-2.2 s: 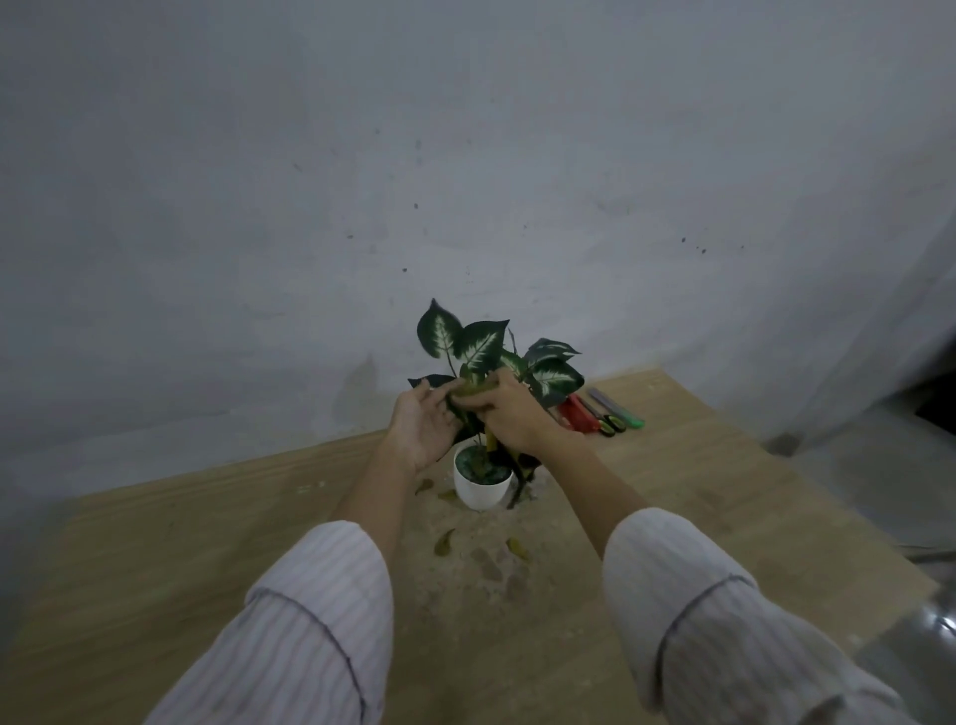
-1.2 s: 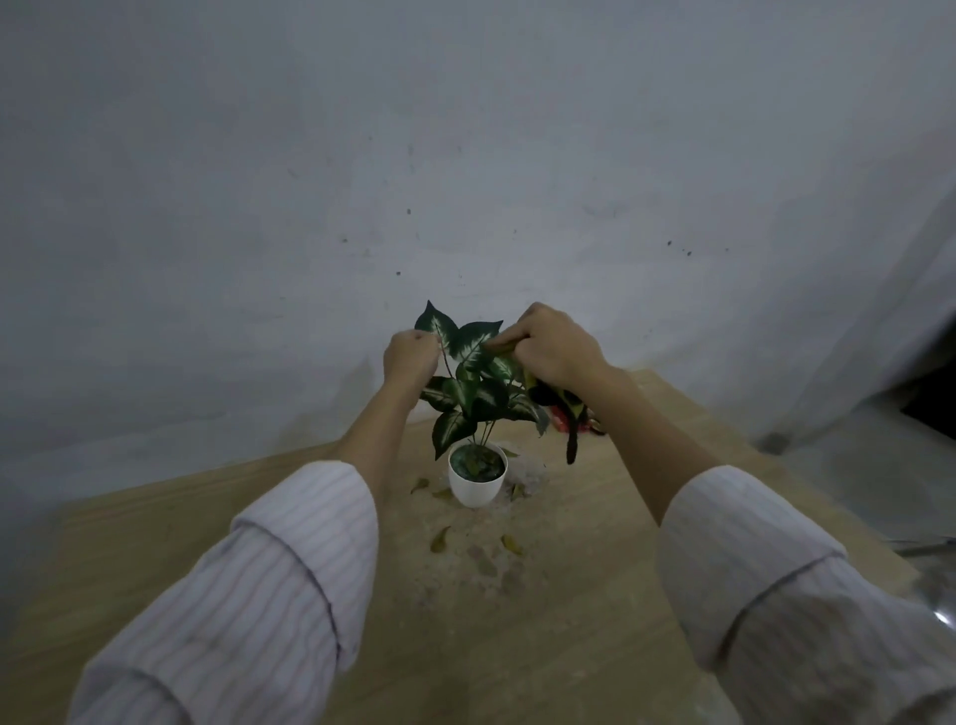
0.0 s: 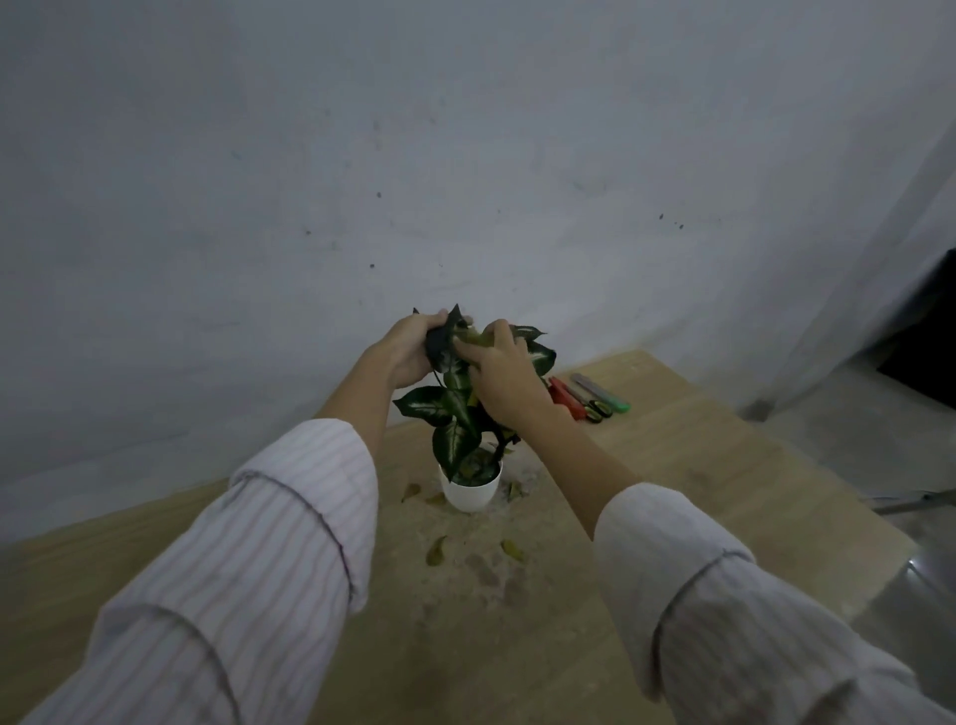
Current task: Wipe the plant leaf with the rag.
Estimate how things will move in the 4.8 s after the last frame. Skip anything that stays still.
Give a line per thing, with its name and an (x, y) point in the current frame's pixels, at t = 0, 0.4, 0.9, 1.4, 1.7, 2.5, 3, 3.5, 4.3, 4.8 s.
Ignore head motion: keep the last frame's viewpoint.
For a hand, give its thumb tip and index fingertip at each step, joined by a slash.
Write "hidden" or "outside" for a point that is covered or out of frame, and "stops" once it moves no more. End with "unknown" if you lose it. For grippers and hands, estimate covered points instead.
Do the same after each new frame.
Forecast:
olive-green rag with black trim: (476, 341) (480, 311) (477, 320) (459, 343) (485, 309) (485, 349) (488, 347) (433, 341) (451, 364) (413, 346)
left hand: (445, 315)/(470, 327) (455, 313)/(477, 326) (456, 315)/(479, 326) (450, 309)/(479, 320) (455, 310)/(478, 327) (440, 300)/(452, 306) (417, 320)/(422, 333) (391, 330)/(423, 350) (372, 339)/(415, 350) (390, 338)/(425, 347)
right hand: (476, 362)/(453, 341) (477, 329)/(459, 306) (475, 345)/(453, 321) (463, 368)/(435, 347) (484, 329)/(465, 308) (491, 368)/(468, 350) (489, 367)/(467, 346) (432, 358)/(414, 334) (453, 384)/(435, 355) (424, 371)/(400, 338)

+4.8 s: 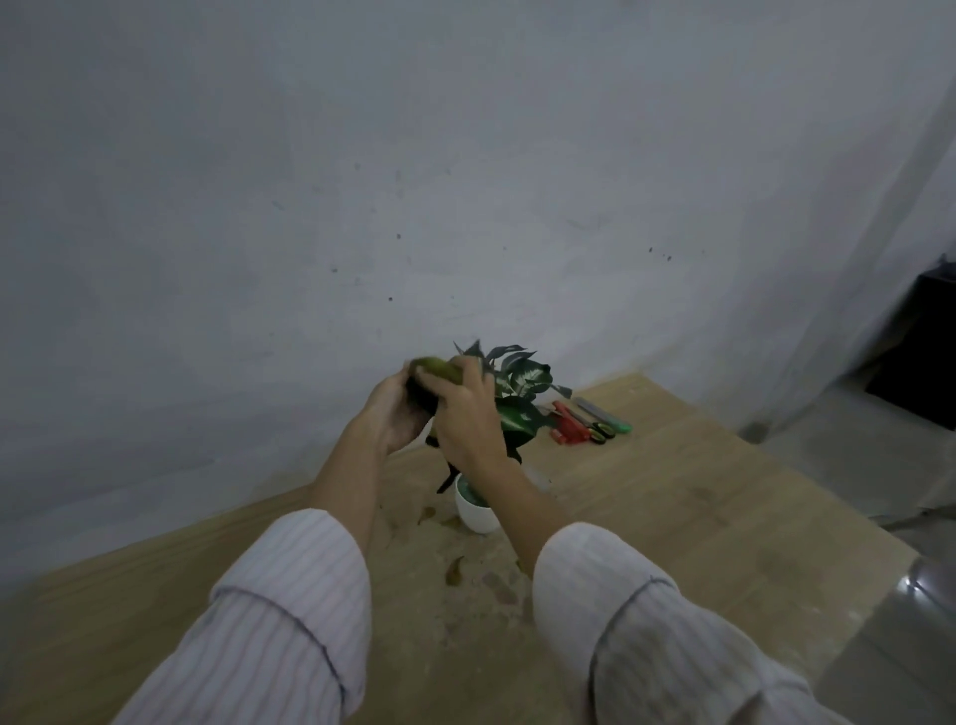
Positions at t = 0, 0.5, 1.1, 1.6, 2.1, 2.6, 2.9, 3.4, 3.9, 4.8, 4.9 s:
olive-green rag with black trim: (438, 369) (465, 397) (475, 398) (485, 397) (473, 406) (480, 398) (478, 401) (479, 414) (553, 439) (532, 517) (529, 516)
left hand: (414, 363)/(445, 372) (405, 371)/(445, 372) (409, 372)/(451, 377) (409, 373)/(448, 377) (414, 379)/(453, 381) (417, 379)/(457, 386) (415, 374)/(453, 376) (414, 372)/(454, 371) (445, 417)/(460, 414) (491, 453)/(492, 446) (487, 455)/(490, 444)
right hand: (448, 392)/(425, 363) (472, 417)/(449, 403) (480, 416)/(452, 401) (493, 415)/(464, 404) (486, 418)/(457, 414) (490, 418)/(463, 402) (492, 422)/(464, 402) (494, 434)/(460, 414) (560, 468)/(537, 449) (533, 456)/(513, 436) (527, 455)/(509, 436)

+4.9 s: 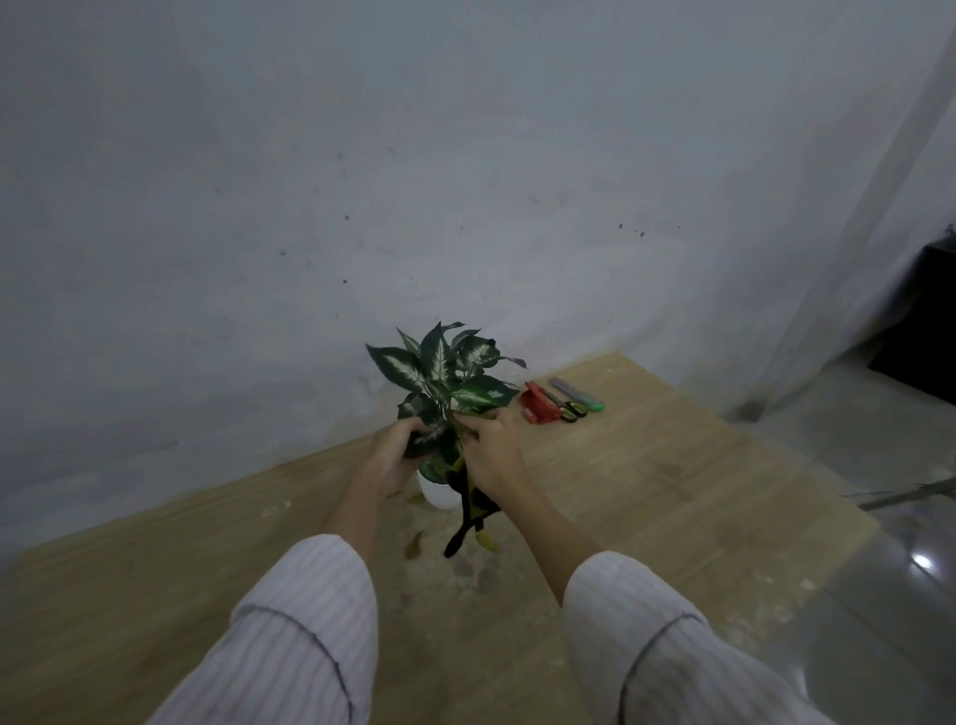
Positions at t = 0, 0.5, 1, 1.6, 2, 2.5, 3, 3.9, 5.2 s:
olive-green rag with black trim: (469, 490) (437, 423) (444, 494) (440, 428) (447, 430) (472, 489) (470, 438) (419, 492) (420, 478)
left hand: (430, 433)/(435, 422) (413, 415)/(438, 420) (399, 421)/(421, 424) (406, 421)/(429, 425) (408, 421)/(430, 423) (429, 432)/(441, 425) (437, 418)/(433, 421) (398, 445)/(416, 437) (399, 425)/(416, 425)
right hand: (468, 432)/(452, 414) (438, 446)/(414, 431) (431, 457)/(402, 452) (437, 460)/(419, 429) (450, 453)/(425, 429) (467, 439)/(442, 421) (473, 459)/(446, 433) (427, 435)/(420, 419) (422, 427)/(410, 418)

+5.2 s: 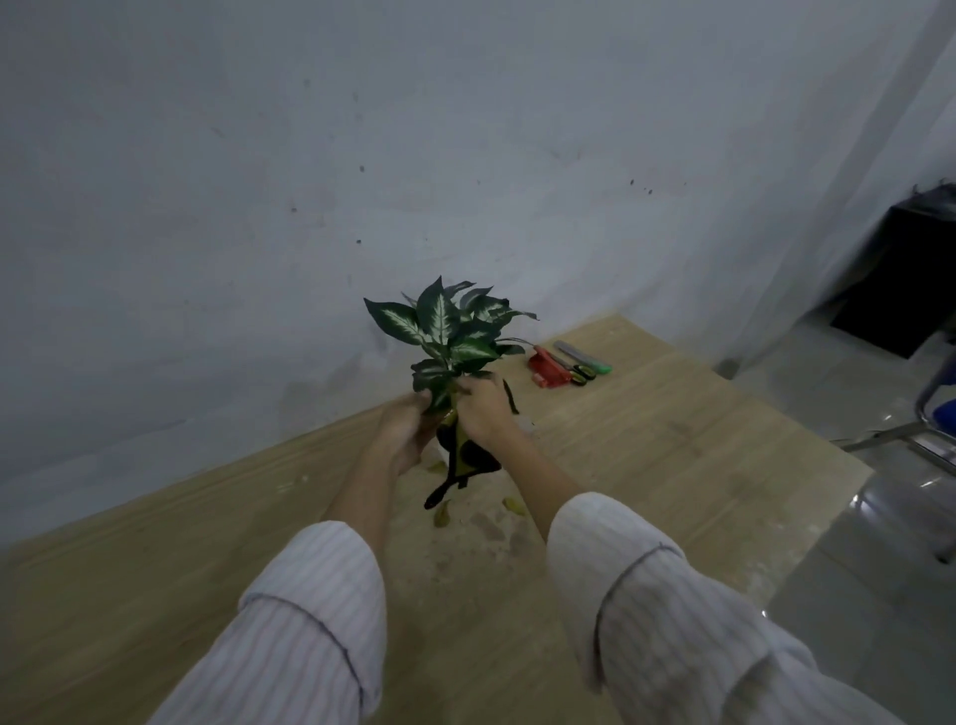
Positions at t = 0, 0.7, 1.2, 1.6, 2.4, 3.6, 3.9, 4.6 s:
olive-green rag with black trim: (460, 448) (502, 475) (585, 449) (583, 439) (528, 439) (510, 438) (471, 402) (518, 448)
left hand: (431, 395)/(446, 395) (398, 392)/(432, 392) (511, 413)/(521, 416) (498, 423)/(490, 404) (465, 408)/(472, 401) (457, 397)/(464, 394) (437, 379)/(472, 383) (437, 390)/(465, 387)
right hand: (461, 397)/(443, 387) (486, 421)/(463, 408) (554, 411)/(526, 412) (555, 417)/(526, 388) (519, 410)/(487, 416) (493, 391)/(463, 392) (488, 424)/(451, 425) (506, 416)/(472, 410)

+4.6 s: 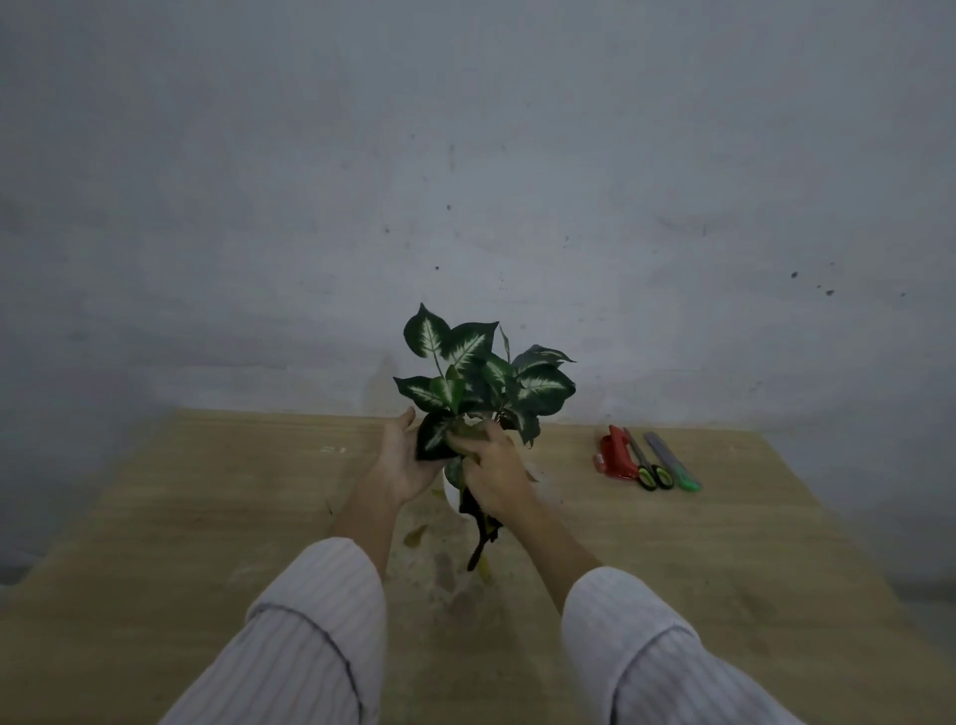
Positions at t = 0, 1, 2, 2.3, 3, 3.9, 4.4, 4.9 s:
olive-green rag with black trim: (472, 499) (463, 512) (580, 492) (603, 503) (544, 492) (569, 529) (549, 565) (547, 480)
left hand: (416, 408)/(456, 420) (434, 419)/(452, 424) (489, 406)/(478, 394) (504, 426)/(516, 444) (497, 479)/(499, 456) (509, 473)/(522, 454) (469, 478)/(462, 474) (452, 439)/(472, 450)
right hand: (471, 461)/(447, 441) (450, 466)/(419, 447) (583, 444)/(553, 415) (608, 454)/(579, 429) (535, 447)/(515, 443) (548, 470)/(515, 454) (531, 499)/(505, 479) (527, 406)/(500, 390)

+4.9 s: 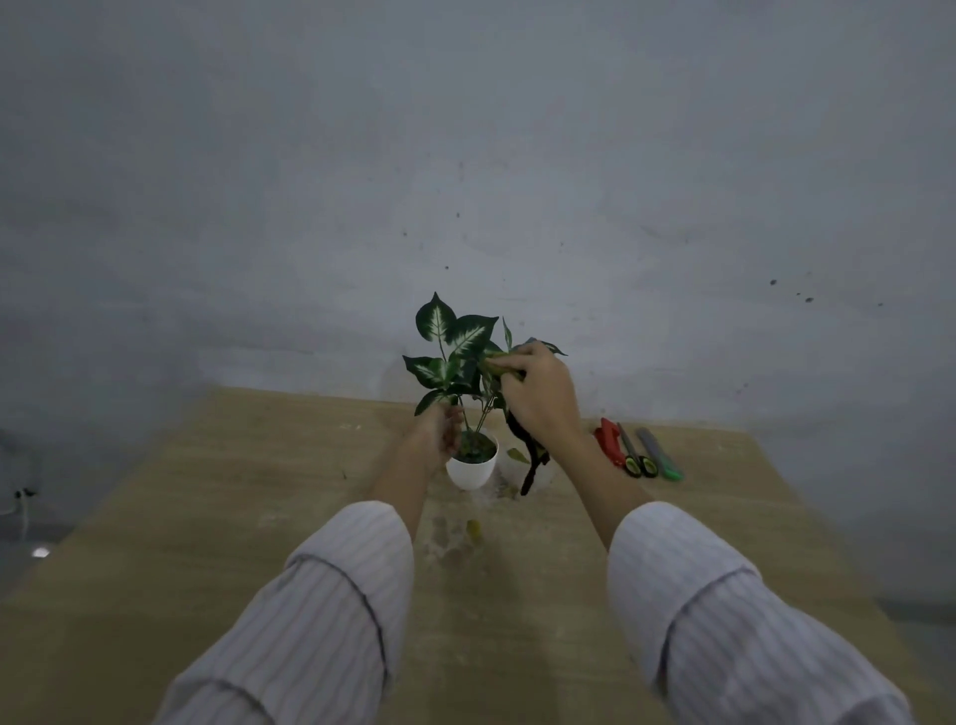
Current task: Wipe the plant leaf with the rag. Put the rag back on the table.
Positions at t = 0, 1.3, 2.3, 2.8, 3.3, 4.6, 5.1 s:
olive-green rag with black trim: (523, 433) (476, 461) (471, 472) (475, 469) (460, 462) (478, 492) (494, 481)
left hand: (450, 404)/(466, 413) (446, 412)/(459, 411) (433, 399)/(450, 398) (420, 402)/(440, 401) (410, 408)/(433, 401) (417, 414)/(421, 411) (478, 433)/(499, 459)
right hand: (508, 371)/(487, 359) (469, 414)/(459, 416) (455, 426)/(434, 420) (451, 426)/(420, 422) (450, 421)/(424, 420) (480, 456)/(449, 439) (500, 461)/(497, 411)

